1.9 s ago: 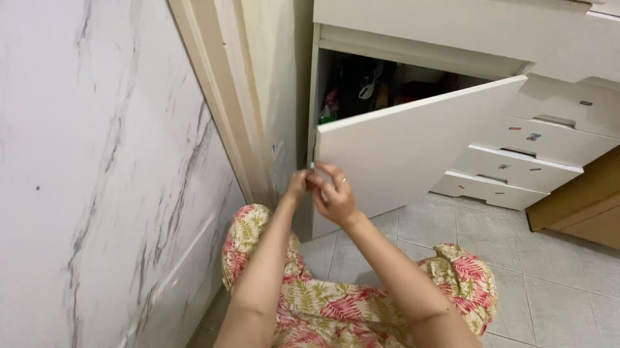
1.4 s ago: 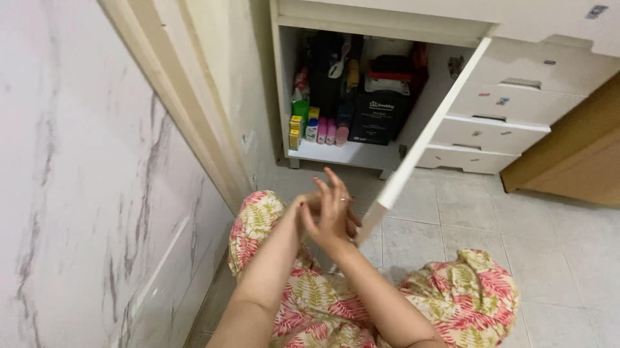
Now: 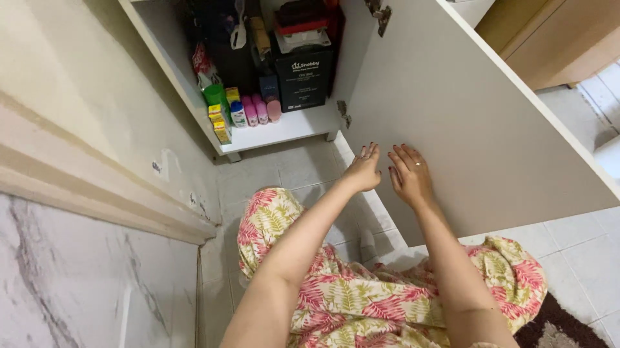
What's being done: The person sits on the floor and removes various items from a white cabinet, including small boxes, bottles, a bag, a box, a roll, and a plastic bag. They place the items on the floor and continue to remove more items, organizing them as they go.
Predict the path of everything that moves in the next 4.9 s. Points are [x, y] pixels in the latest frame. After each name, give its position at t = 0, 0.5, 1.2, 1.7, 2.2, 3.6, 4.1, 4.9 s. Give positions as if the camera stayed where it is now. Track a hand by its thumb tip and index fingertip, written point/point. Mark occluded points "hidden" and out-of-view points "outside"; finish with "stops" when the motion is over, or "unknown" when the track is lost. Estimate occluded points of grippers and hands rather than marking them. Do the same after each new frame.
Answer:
white cabinet door: [455, 130] [464, 135] [384, 131] stops
left hand: [377, 173]/[374, 144] [374, 173]/[368, 146] [344, 159]/[329, 136] [333, 162]/[317, 141] [294, 145]/[282, 117] [256, 218]/[257, 214] [236, 181]/[235, 178] [237, 149]/[227, 141]
right hand: [392, 167]/[390, 153] [392, 170]/[390, 165] [347, 166]/[340, 151] [346, 151]/[336, 144] [315, 143]/[308, 132] [327, 205]/[325, 205] [314, 168]/[312, 165] [233, 144]/[228, 114]

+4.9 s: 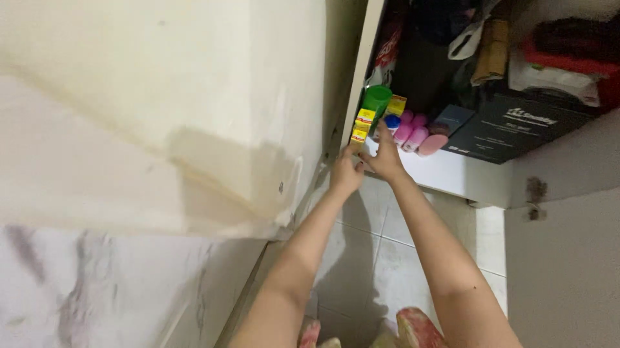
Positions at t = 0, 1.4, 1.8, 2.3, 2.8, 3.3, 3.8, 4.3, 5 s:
pair of small yellow boxes: [361, 128] [353, 151] [346, 173] [325, 179] [319, 173] [324, 166] stops
tall yellow box: [395, 105] [395, 105] [395, 105] [395, 105] [395, 105] [395, 105] [384, 102] [399, 101] [388, 140]
left hand: [361, 165]/[357, 148] [354, 187]/[337, 165] [351, 190]/[340, 187] [333, 193]/[325, 193] [326, 186]/[316, 177] [356, 176]/[349, 172] [344, 174]/[345, 168] [344, 179]/[346, 173] [338, 214]/[338, 211]
right hand: [361, 155]/[382, 118] [344, 171]/[361, 149] [348, 187]/[353, 171] [354, 185]/[355, 177] [355, 188]/[355, 182] [395, 125]/[396, 120] [382, 112]/[391, 92] [398, 109]/[400, 96] [390, 154]/[404, 136]

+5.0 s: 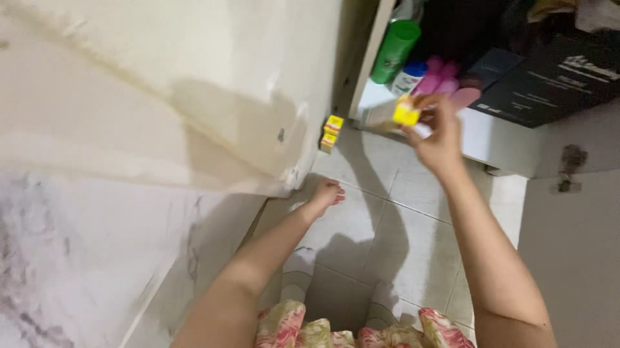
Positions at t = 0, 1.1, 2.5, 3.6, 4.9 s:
tall yellow box: [397, 114] [311, 160] [304, 161] stops
green bottle: [394, 51] [394, 51] [304, 177] stops
white shampoo bottle with blue cap: [408, 78] [408, 78] [408, 78] [408, 78] [335, 144]
left hand: [339, 187]/[339, 183] [325, 183]/[323, 176] [329, 219]/[331, 213] [332, 200]/[335, 188] [334, 204]/[337, 201]
right hand: [400, 126]/[418, 104] [339, 163]/[342, 151] [313, 186]/[303, 162] [367, 135]/[365, 112] [344, 150]/[345, 141]

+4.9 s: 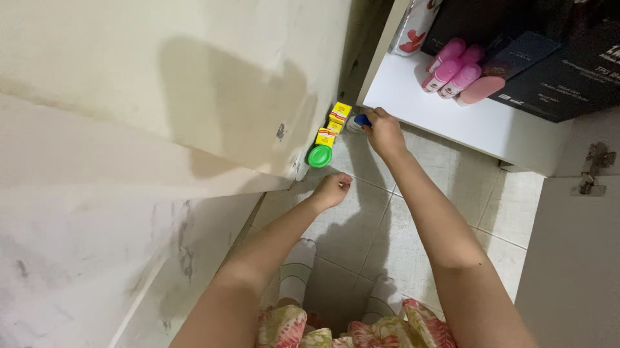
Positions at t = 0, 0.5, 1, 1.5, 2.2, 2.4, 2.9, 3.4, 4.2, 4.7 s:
peach oval bottle: [480, 90] [480, 90] [481, 98] [464, 110] [357, 138] [351, 134] [347, 130] stops
small pink roll-on bottle: [442, 75] [442, 75] [442, 75] [442, 75] [442, 75] [442, 75] [442, 75] [435, 81] [345, 153] [342, 146]
right hand: [364, 128]/[366, 117] [364, 124]/[365, 108] [471, 112]/[505, 94] [469, 113]/[470, 110] [363, 137]/[361, 128] [359, 135]/[357, 131] [395, 115]/[401, 97] [440, 91]/[446, 77] [352, 164]/[344, 150] [349, 149]/[344, 140]

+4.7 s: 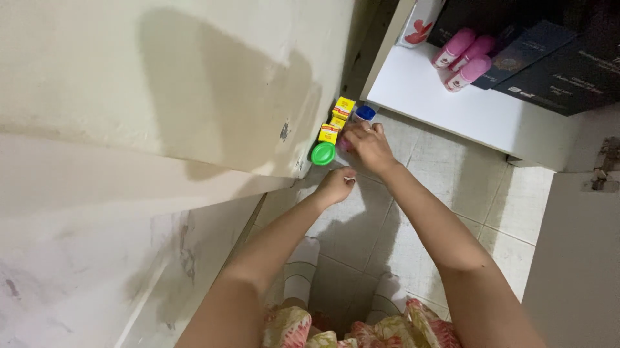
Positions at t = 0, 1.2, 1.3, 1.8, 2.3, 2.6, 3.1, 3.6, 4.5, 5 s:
small pink roll-on bottle: [345, 144] [338, 133] stops
small pink roll-on bottle: [468, 73] [345, 166] [341, 165] [338, 154] [331, 144] stops
small pink roll-on bottle: [476, 51] [476, 51] [476, 51] [476, 51] [464, 60] [458, 65] [357, 148] [320, 162] [322, 153] [322, 153]
small pink roll-on bottle: [453, 48] [453, 48] [453, 48] [453, 48] [453, 48] [453, 48] [453, 48] [453, 48] [435, 52] [349, 146]
left hand: [353, 182]/[355, 174] [351, 188]/[349, 179] [351, 190]/[348, 181] [348, 185]/[342, 166] [348, 188]/[338, 163] [349, 188]/[339, 164] [335, 204]/[331, 175] [326, 198]/[326, 170] [334, 196]/[328, 172] [331, 201]/[327, 200]
right hand: [352, 147]/[347, 139] [350, 166]/[345, 156] [345, 166]/[337, 155] [344, 162]/[344, 151] [452, 78]/[485, 35] [457, 77]/[472, 61] [364, 153]/[366, 148] [327, 171]/[323, 164] [435, 66]/[444, 32] [353, 152]/[349, 143]

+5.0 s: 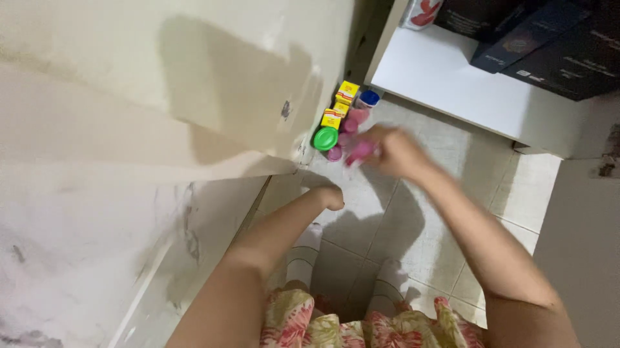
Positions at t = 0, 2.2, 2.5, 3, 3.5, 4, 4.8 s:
small pink roll-on bottle: [359, 152] [311, 169] stops
white and red refill pouch: [423, 14] [448, 4] [457, 61] [337, 205] [276, 194] [265, 218] [274, 214]
left hand: [338, 203]/[334, 201] [381, 180]/[371, 171] [352, 191]/[351, 178] [322, 214]/[327, 199] [286, 191]/[295, 184] [296, 191]/[301, 189] outside
right hand: [363, 157]/[359, 147] outside [536, 16]/[529, 11] [342, 214]/[334, 208] [272, 208]/[271, 204] [292, 201]/[284, 193] [480, 4]/outside

